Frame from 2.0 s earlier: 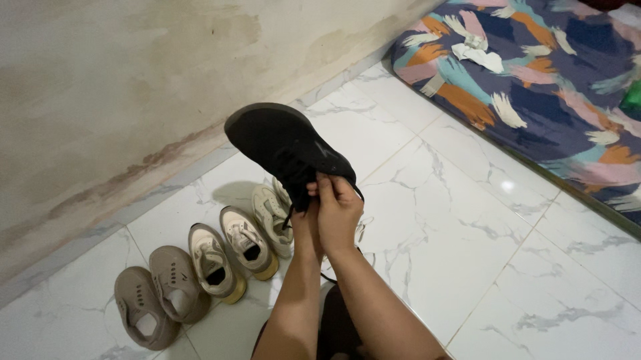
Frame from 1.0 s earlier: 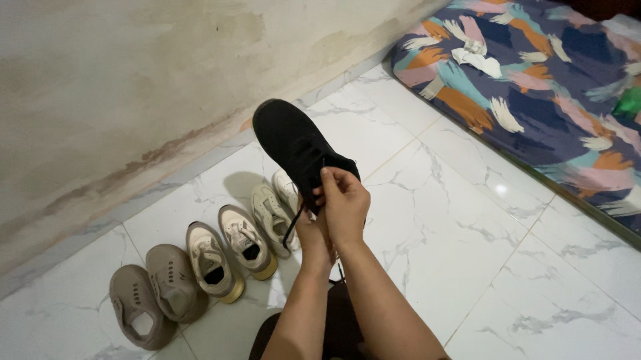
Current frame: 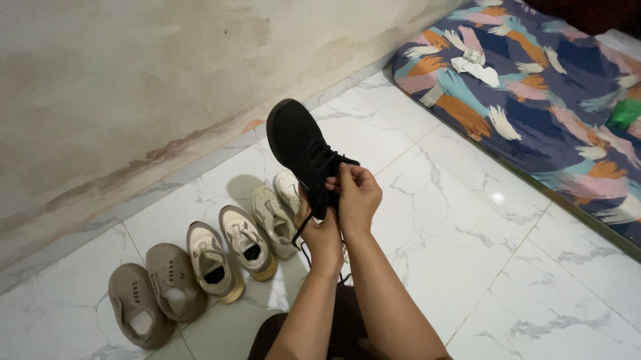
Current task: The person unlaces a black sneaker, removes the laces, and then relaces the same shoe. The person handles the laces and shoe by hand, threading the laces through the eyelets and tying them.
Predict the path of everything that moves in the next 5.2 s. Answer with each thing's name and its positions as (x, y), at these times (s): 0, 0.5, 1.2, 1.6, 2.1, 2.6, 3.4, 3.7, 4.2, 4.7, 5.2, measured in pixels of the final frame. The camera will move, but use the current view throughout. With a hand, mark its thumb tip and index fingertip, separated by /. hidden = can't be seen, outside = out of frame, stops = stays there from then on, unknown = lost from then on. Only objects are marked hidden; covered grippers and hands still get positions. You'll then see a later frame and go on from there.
black sneaker: (306, 158) (310, 152) (312, 160) (303, 171) (310, 164) (321, 156) (325, 148) (330, 148) (316, 153) (321, 151) (284, 163)
black shoelace: (322, 162) (326, 155) (325, 171) (332, 166) (341, 169) (324, 155) (306, 200) (303, 205) (317, 164) (328, 164) (320, 199)
left hand: (334, 205)/(313, 175) (333, 202)/(304, 173) (319, 201)/(293, 179) (312, 211)/(299, 193) (308, 207)/(300, 186) (316, 206)/(306, 180) (319, 210)/(317, 198) (322, 210)/(321, 200) (315, 208)/(323, 199) (322, 211)/(323, 194) (292, 208)/(293, 193)
right hand: (345, 163)/(340, 166) (348, 154)/(358, 146) (345, 161)/(343, 163) (425, 151)/(427, 145) (576, 188)/(578, 185) (344, 169)/(337, 162) (325, 185)/(308, 180) (319, 197)/(303, 189) (320, 206)/(314, 192) (320, 187)/(320, 173) (389, 238)/(391, 236)

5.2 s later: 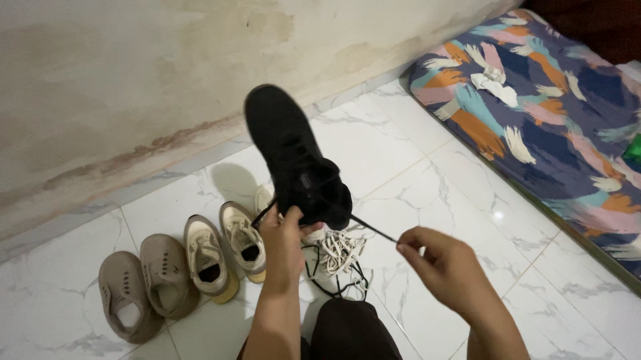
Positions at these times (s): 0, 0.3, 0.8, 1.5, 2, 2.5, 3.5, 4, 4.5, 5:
black sneaker: (296, 158) (308, 149) (322, 150) (328, 147) (334, 146) (320, 147) (320, 150) (321, 156) stops
black shoelace: (330, 198) (329, 196) (338, 167) (340, 170) (346, 168) (352, 183) (328, 168) (334, 173) (332, 172) (363, 175)
left hand: (300, 204)/(302, 189) (316, 206)/(318, 190) (328, 206)/(335, 195) (330, 203)/(330, 189) (334, 200)/(332, 182) (324, 197)/(326, 184) (331, 200)/(335, 194) (327, 207)/(323, 193) (329, 207)/(319, 188) (323, 205)/(314, 181)
right hand: (399, 245)/(399, 242) (373, 241)/(373, 237) (350, 195)/(352, 194) (331, 204)/(343, 171) (345, 206)/(348, 204) (430, 198)/(416, 193) (356, 189)/(341, 186) (364, 184)/(356, 185) (375, 175)/(367, 172) (519, 151)/(520, 155)

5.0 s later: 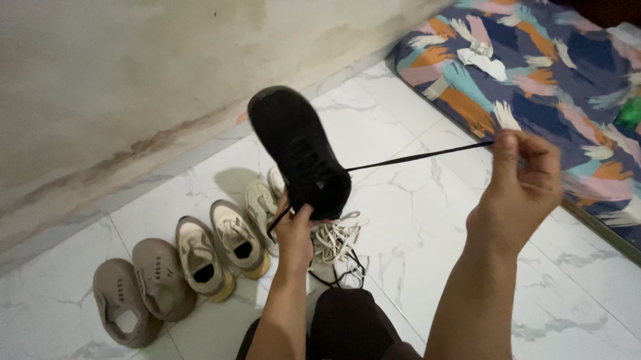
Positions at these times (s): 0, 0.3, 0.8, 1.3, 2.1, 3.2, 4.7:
black sneaker: (301, 155) (315, 150) (326, 163) (319, 183) (320, 193) stops
black shoelace: (346, 170) (347, 169) (323, 172) (319, 179) (316, 184) (322, 197) (326, 194)
left hand: (311, 202)/(301, 179) (325, 202)/(328, 190) (305, 189)/(301, 178) (314, 145)/(303, 176) (307, 189)/(308, 184) (314, 198)/(315, 197) (321, 199)/(324, 192)
right hand: (500, 134)/(501, 138) (434, 162)/(453, 129) (367, 182)/(361, 153) (350, 204)/(343, 179) (340, 204)/(341, 192) (336, 205)/(347, 196) (334, 195)/(326, 195)

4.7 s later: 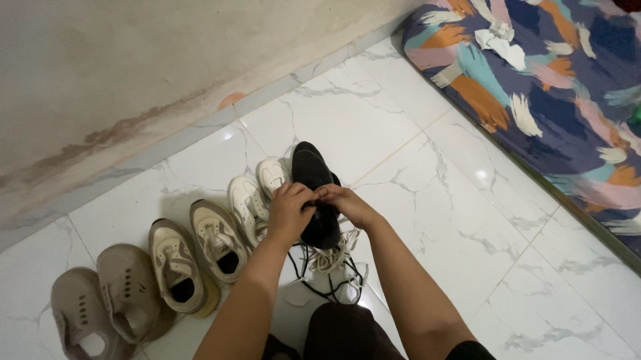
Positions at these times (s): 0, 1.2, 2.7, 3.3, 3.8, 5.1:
left hand: (311, 205)/(315, 198) (272, 206)/(270, 205) (303, 216)/(293, 204) (295, 275)/(285, 260) (294, 221)/(291, 216) (313, 207)/(314, 200)
right hand: (326, 197)/(317, 196) (343, 188)/(351, 188) (319, 211)/(330, 195) (335, 219)/(339, 218) (328, 210)/(327, 204) (314, 186)/(315, 186)

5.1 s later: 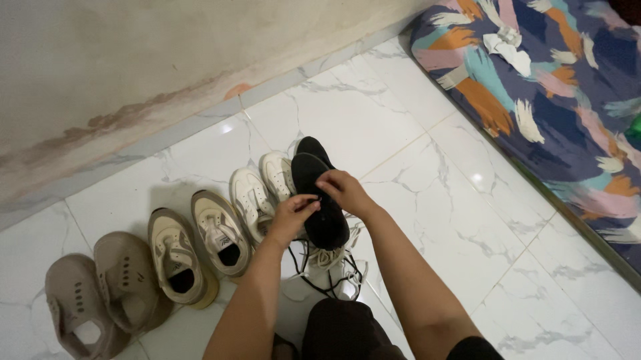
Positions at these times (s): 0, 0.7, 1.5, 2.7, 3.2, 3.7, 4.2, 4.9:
black sneaker: (319, 200) (319, 200) (319, 200) (314, 204) (370, 179) (351, 177) stops
black sneaker: (319, 153) (319, 153) (319, 153) (319, 153) (319, 153) (319, 153) (319, 153) (322, 188)
black shoelace: (319, 195) (318, 199) (317, 196) (364, 177) stops
left hand: (318, 205)/(319, 198) (317, 203)/(314, 201) (315, 205)/(315, 200) (269, 333)/(260, 331) (266, 334)/(259, 332) (271, 332)/(262, 327) (273, 331)/(266, 324) (265, 335)/(257, 326)
right hand: (320, 184)/(321, 184) (323, 206)/(326, 205) (318, 194)/(318, 205) (334, 235)/(345, 217) (384, 213)/(388, 203) (367, 197)/(368, 190) (351, 202)/(363, 211) (332, 201)/(327, 212)

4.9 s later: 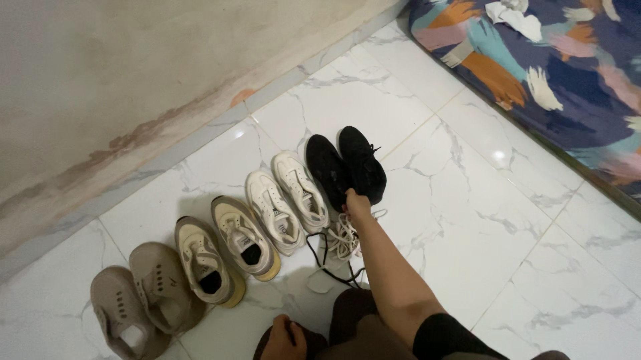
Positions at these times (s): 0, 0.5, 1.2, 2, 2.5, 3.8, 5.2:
black sneaker: (330, 172) (339, 168) (297, 201) (306, 219) (313, 227) (315, 193) (317, 202)
black shoelace: (330, 268) (330, 268) (342, 277) (339, 276) (375, 256) (367, 261) (367, 257)
left hand: (294, 323)/(286, 315) (304, 288)/(296, 278) (296, 226)/(274, 205) (305, 241)/(279, 210) (312, 243)/(287, 213) (334, 196)/(323, 191) (327, 203)/(325, 197)
right hand: (348, 189)/(343, 201) (365, 197)/(358, 201) (344, 258)/(347, 258) (342, 276)/(353, 269) (380, 215)/(375, 205) (336, 194)/(334, 194) (334, 197)/(332, 196)

